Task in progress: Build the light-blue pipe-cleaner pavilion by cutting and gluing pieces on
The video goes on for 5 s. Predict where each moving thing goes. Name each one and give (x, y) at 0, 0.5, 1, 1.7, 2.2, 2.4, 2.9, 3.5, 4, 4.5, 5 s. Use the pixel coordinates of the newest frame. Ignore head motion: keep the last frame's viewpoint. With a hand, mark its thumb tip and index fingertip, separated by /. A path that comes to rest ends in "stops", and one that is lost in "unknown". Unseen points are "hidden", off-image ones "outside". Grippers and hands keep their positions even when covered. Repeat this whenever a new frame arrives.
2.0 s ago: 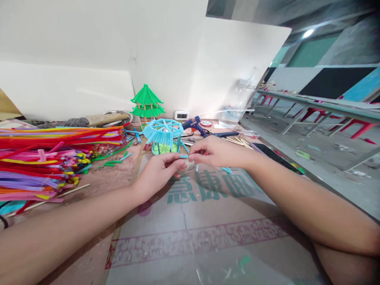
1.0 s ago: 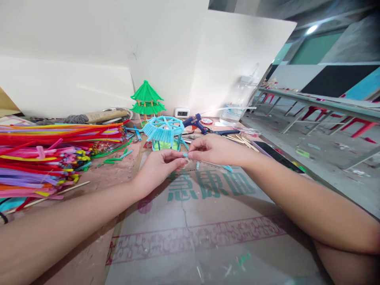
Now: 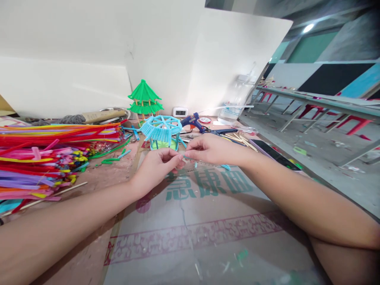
short light-blue pipe cleaner piece: (182, 154) (185, 156) (185, 156) (187, 157) (189, 157) (189, 158) (189, 158) (189, 158) (187, 156) (183, 156) (181, 156)
left hand: (186, 155)/(183, 162) (187, 155)/(181, 162) (187, 155)/(182, 161) (187, 158)/(184, 163) (166, 169)/(159, 174) (164, 168)/(157, 175) (177, 164)/(179, 167) (185, 178)/(187, 166) (186, 182)/(175, 168) (186, 165)/(181, 164) (184, 160)/(181, 165)
right hand: (186, 156)/(192, 161) (190, 155)/(194, 160) (190, 155)/(193, 160) (192, 152)/(194, 157) (193, 149)/(193, 154) (191, 150)/(193, 154) (183, 163)/(180, 163) (197, 148)/(194, 149) (192, 156)/(189, 156) (191, 158)/(186, 159) (189, 157)/(184, 160)

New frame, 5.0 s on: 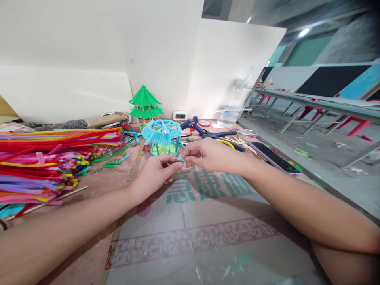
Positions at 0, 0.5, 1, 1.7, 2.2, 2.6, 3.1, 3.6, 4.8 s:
left hand: (184, 164)/(181, 168) (183, 160)/(182, 171) (185, 166)/(184, 173) stops

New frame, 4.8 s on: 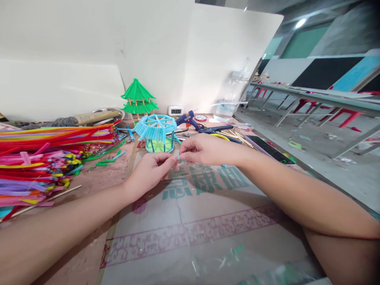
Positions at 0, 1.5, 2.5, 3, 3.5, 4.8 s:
long light-blue pipe cleaner: hidden (179, 140) (179, 140) (183, 134) (163, 35) (164, 92)
short light-blue pipe cleaner piece: (178, 158) (181, 156) (182, 157) (182, 156) (178, 159) (184, 163)
right hand: (182, 157)/(184, 161) (186, 157)/(189, 162) (180, 148)/(187, 147) (192, 139)/(191, 141) (221, 90)/(221, 90) (184, 157)/(188, 158)

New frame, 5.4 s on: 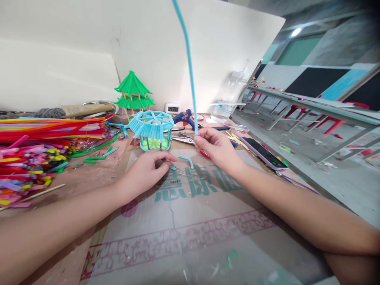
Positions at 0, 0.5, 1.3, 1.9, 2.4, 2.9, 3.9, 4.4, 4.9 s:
long light-blue pipe cleaner: (190, 63) (169, 117) (167, 123) stops
short light-blue pipe cleaner piece: (187, 159) hidden hidden (170, 172) (170, 167) (171, 165) (174, 164) stops
left hand: (171, 162)/(177, 162) (189, 165)/(189, 167) (164, 169)/(167, 170) (166, 173)/(167, 175) (169, 188)/(164, 169) (169, 170)/(168, 168) (170, 169)/(172, 169) stops
right hand: (193, 138)/(197, 141) (195, 150)/(196, 153) (179, 183)/(175, 178) (169, 174)/(169, 173) (175, 165)/(173, 168) (177, 164)/(174, 164) (182, 162)/(178, 162) (179, 162)/(170, 158) (178, 162)/(173, 163)

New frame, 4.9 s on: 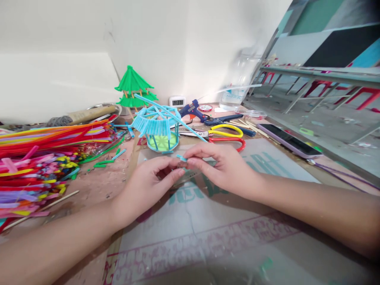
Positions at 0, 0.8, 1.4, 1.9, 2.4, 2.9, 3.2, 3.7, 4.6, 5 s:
short light-blue pipe cleaner piece: (183, 160) (180, 161) (180, 162) (182, 163) (184, 164) (184, 163) (182, 160) (181, 159) (187, 168) (186, 167)
clear plastic triangle ruler: (186, 174) (186, 174) (186, 174) (186, 174) (186, 174) (186, 174) (186, 174) (188, 174) (197, 182) (197, 182)
left hand: (183, 171)/(187, 170) (184, 170)/(187, 169) (184, 170)/(187, 170) (184, 168)/(185, 175) (180, 165)/(177, 181) (180, 164)/(174, 182) (178, 161)/(175, 177) (177, 160)/(174, 176) (186, 173)/(185, 176) (185, 172)/(184, 174)
right hand: (191, 160)/(184, 162) (190, 162)/(181, 163) (190, 163)/(181, 164) (190, 167)/(182, 168) (189, 159)/(187, 162) (187, 158)/(190, 167) (190, 158)/(191, 164) (191, 160)/(191, 163) (189, 169)/(191, 173) (189, 170)/(191, 174)

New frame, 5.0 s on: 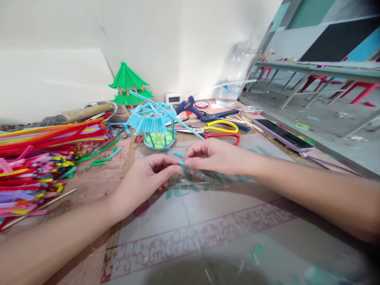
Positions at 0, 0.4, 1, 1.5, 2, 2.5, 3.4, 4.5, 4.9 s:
short light-blue pipe cleaner piece: (182, 163) (182, 162) (181, 163) (181, 162) (183, 161) (195, 149) (195, 149) hidden hidden
short light-blue pipe cleaner piece: (235, 152) (235, 152) (235, 152) (235, 152) (235, 152) (235, 152) (224, 152) (181, 162) (180, 162)
right hand: (185, 165)/(187, 169) (185, 164)/(188, 169) (186, 165)/(189, 168) (185, 163)/(187, 167) (187, 158)/(189, 163) (235, 115)/(233, 119) (235, 153)/(232, 154) (180, 167)/(185, 170) (178, 166)/(185, 170)

